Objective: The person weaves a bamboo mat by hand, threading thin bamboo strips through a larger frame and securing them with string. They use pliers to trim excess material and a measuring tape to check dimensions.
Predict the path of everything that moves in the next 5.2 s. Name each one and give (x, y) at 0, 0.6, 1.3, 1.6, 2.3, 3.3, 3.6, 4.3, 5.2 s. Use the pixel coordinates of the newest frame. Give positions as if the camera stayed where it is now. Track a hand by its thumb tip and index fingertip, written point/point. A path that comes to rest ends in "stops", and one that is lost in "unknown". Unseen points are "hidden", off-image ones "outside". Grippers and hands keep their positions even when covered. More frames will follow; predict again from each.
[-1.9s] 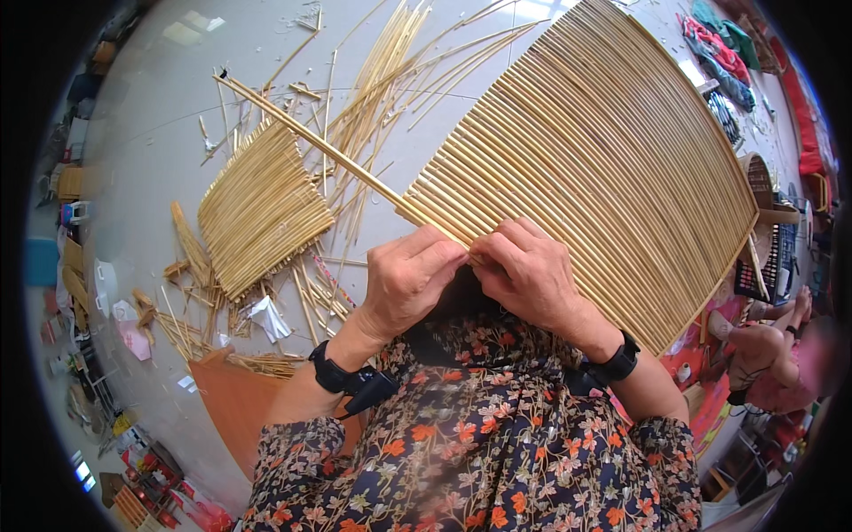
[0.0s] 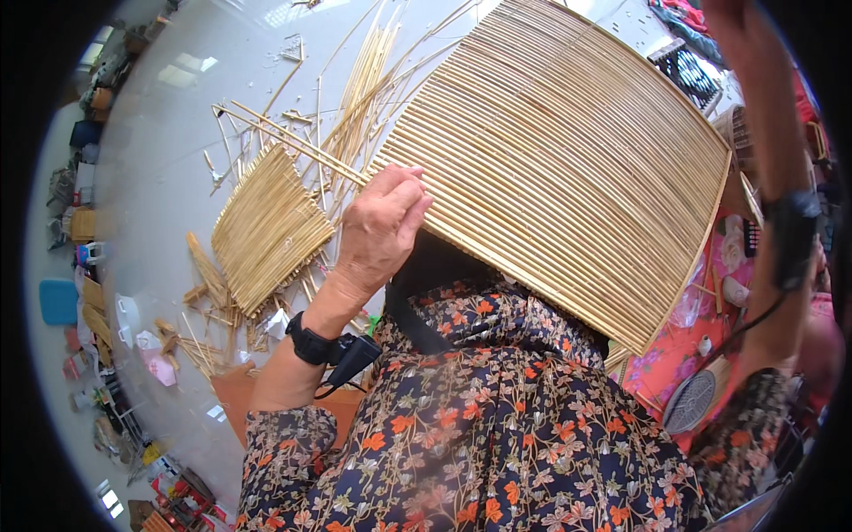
large bamboo mat: (552, 166) (562, 146) (554, 148) (541, 144) (530, 143) (526, 140) (524, 139) (520, 138) (512, 138)
needle with white string: hidden (465, 172) (499, 177) (502, 159) (494, 181) (487, 171) (485, 168) (479, 163) (471, 159)
left hand: (429, 202)/(423, 198) (433, 210)/(426, 193) (412, 187)/(422, 191) (418, 185)/(428, 193) stops

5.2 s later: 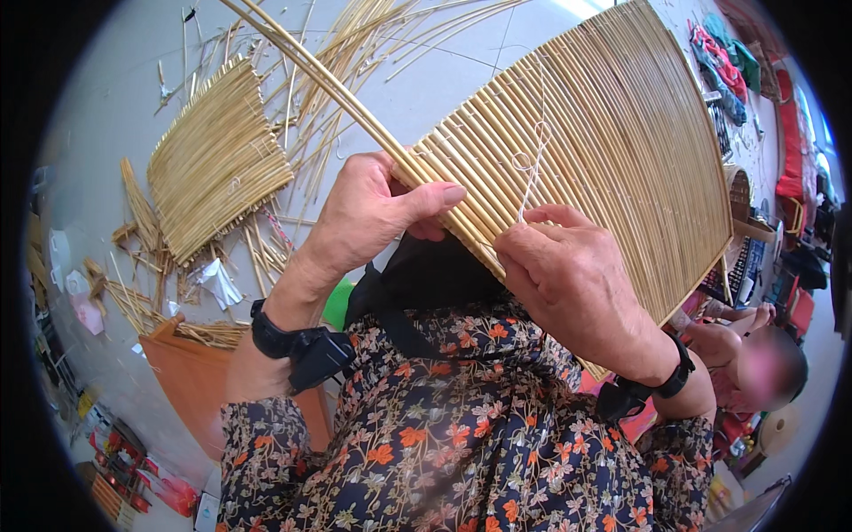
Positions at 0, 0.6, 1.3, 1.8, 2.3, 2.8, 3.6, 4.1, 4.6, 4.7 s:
large bamboo mat: (586, 166) (587, 165) (592, 173) (591, 177) (612, 173) stops
needle with white string: (534, 173) (532, 171) (541, 176) (538, 174) (538, 172) (528, 174) (519, 170) (509, 166) (502, 169) (501, 166)
left hand: (462, 189)/(457, 187) (468, 187)/(463, 193) (479, 192)/(464, 222) (479, 196)/(465, 227) (480, 194)/(458, 227) (468, 199)/(456, 230) (454, 197)/(446, 228) (445, 193)/(445, 211) (439, 189)/(443, 200) (439, 188)/(441, 198)
right hand: (516, 263)/(521, 262) (512, 267)/(518, 260) (515, 263)/(527, 264) (520, 264)/(526, 260) (509, 266)/(513, 260) (492, 267)/(492, 256) (466, 256)/(476, 254) (453, 254)/(464, 247) (441, 251)/(455, 246) (435, 250)/(448, 237)

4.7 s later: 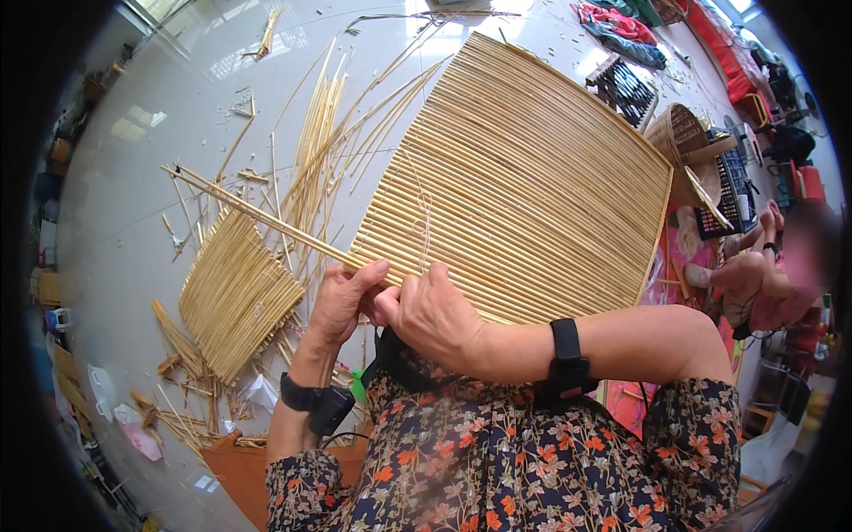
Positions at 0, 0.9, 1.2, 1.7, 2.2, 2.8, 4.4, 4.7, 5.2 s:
large bamboo mat: (516, 186) (520, 200) (535, 197) (561, 186) (525, 153) (523, 144) (505, 95) (493, 107) (483, 118)
yellow-handled pliers: hidden hidden hidden hidden (560, 296) (569, 279) (497, 241) (498, 241) (500, 260)
needle with white string: (426, 229) (454, 240) (454, 240) (454, 240) (454, 240) (454, 240) (467, 168) (472, 172) (479, 190)
left hand: (380, 263)/(389, 271) (399, 273)/(401, 293) (440, 308)/(457, 283) (448, 248)/(479, 220) (384, 226)/(415, 190) (393, 252)/(427, 206) (449, 183)/(429, 146) (456, 189)/(438, 151) (462, 198)/(451, 162)
right hand: (398, 311)/(403, 298) (534, 289)/(515, 254) (560, 277)/(542, 249) (582, 231)/(561, 198) (555, 300)/(569, 300) (556, 283)/(563, 290) (490, 271)/(482, 264) (489, 271)/(489, 269) (488, 288)/(487, 283)

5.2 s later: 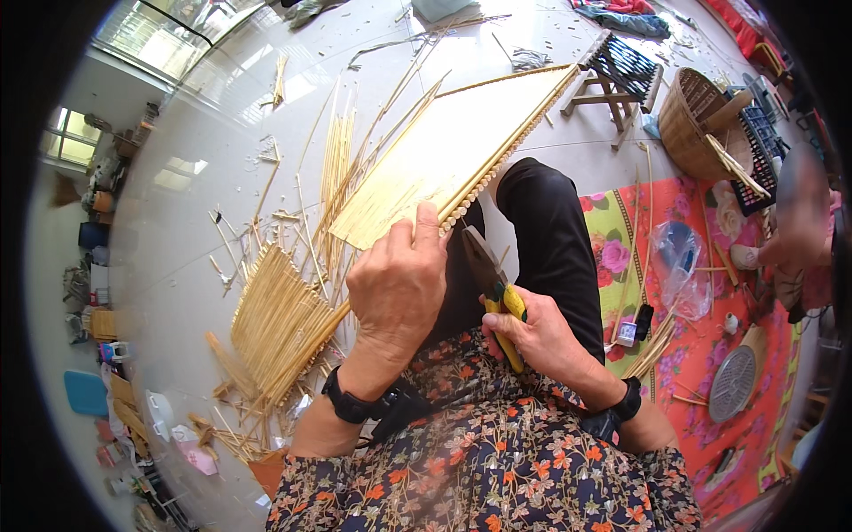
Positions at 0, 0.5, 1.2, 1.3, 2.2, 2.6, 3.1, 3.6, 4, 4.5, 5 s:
large bamboo mat: (446, 153) (443, 140) (435, 181) (423, 187) (443, 181) (459, 172) (461, 171) (469, 164) (455, 153) (450, 140) (415, 132)
yellow-handled pliers: (495, 290) (556, 328) hidden hidden hidden hidden hidden hidden hidden hidden hidden
needle with white string: (462, 223) hidden hidden hidden (417, 233) (457, 287) (471, 281) (467, 288) (520, 301) (457, 263) (378, 236)
left hand: (440, 234)/(423, 202) (400, 222)/(385, 192) (408, 293)/(407, 261) (405, 299)/(404, 268) (406, 300)/(404, 266) (403, 299)/(404, 265) (401, 299)/(402, 263) (390, 304)/(394, 264) (367, 302)/(364, 266) (355, 251)/(341, 210) (338, 246)/(323, 212)
right hand: (484, 319)/(485, 315) (551, 367)/(531, 328) (597, 306)/(602, 301) (611, 271)/(614, 259) (456, 312)/(450, 291) (482, 290)/(471, 303) (504, 284)/(499, 285) (499, 282)/(497, 284) (657, 295)/(657, 306) (549, 251)/(547, 258) (402, 241)/(394, 229)

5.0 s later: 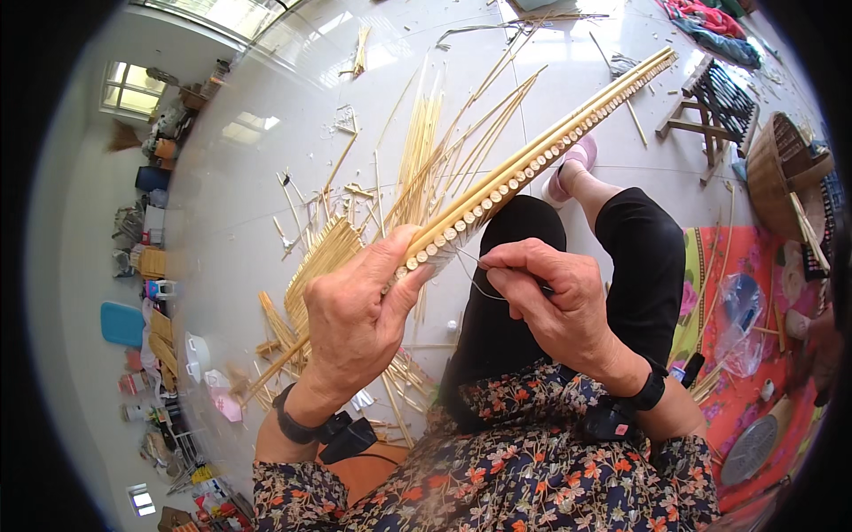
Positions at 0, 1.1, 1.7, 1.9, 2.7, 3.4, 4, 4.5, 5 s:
large bamboo mat: (526, 160) (543, 208) (553, 279) (540, 273) (531, 267) (523, 273) (522, 272) (518, 273) (526, 272)
needle with white string: (473, 273) (530, 334) (516, 410) (511, 405) hidden hidden hidden hidden hidden
left hand: (427, 270)/(414, 230) (461, 332)/(467, 292) (474, 401)/(465, 361) (456, 395)/(449, 360) (448, 380)/(450, 359) (448, 385)/(450, 366) (450, 385)/(448, 365) (450, 385)/(446, 365) (450, 386)/(453, 371)
right hand: (494, 276)/(488, 261) (533, 323)/(517, 320) (524, 387)/(508, 383) (515, 379)/(503, 377) (515, 383)/(509, 375) (507, 383)/(506, 379) (512, 379)/(511, 386) (506, 375)/(504, 384) (518, 388)/(512, 359)

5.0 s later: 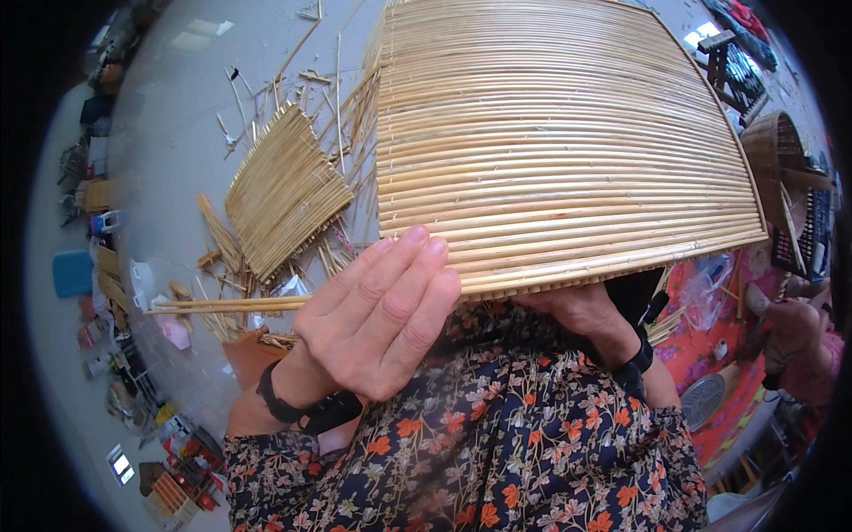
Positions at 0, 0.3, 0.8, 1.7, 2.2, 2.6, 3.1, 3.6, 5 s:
large bamboo mat: (552, 146) (569, 139) (589, 109) (621, 64) (618, 64) (617, 65) (600, 89) (567, 104) (521, 146)
needle with white string: hidden hidden (515, 263) (505, 149) (500, 154) (501, 162) (518, 219) hidden hidden
left hand: (438, 291)/(444, 269) (449, 270)/(446, 246) (430, 223)/(401, 167) (419, 135)/(394, 72) (422, 147)/(390, 83) (411, 144)/(391, 81) (438, 222)/(412, 163) (437, 268)/(419, 218) (424, 303)/(430, 283)
right hand: (509, 295)/(503, 258) (511, 277)/(490, 258) (529, 277)/(519, 283) (540, 186)/(516, 184) (534, 190)/(512, 191) (540, 190)/(516, 187) (549, 232)/(526, 227) (517, 261)/(492, 263) (506, 302)/(487, 278)

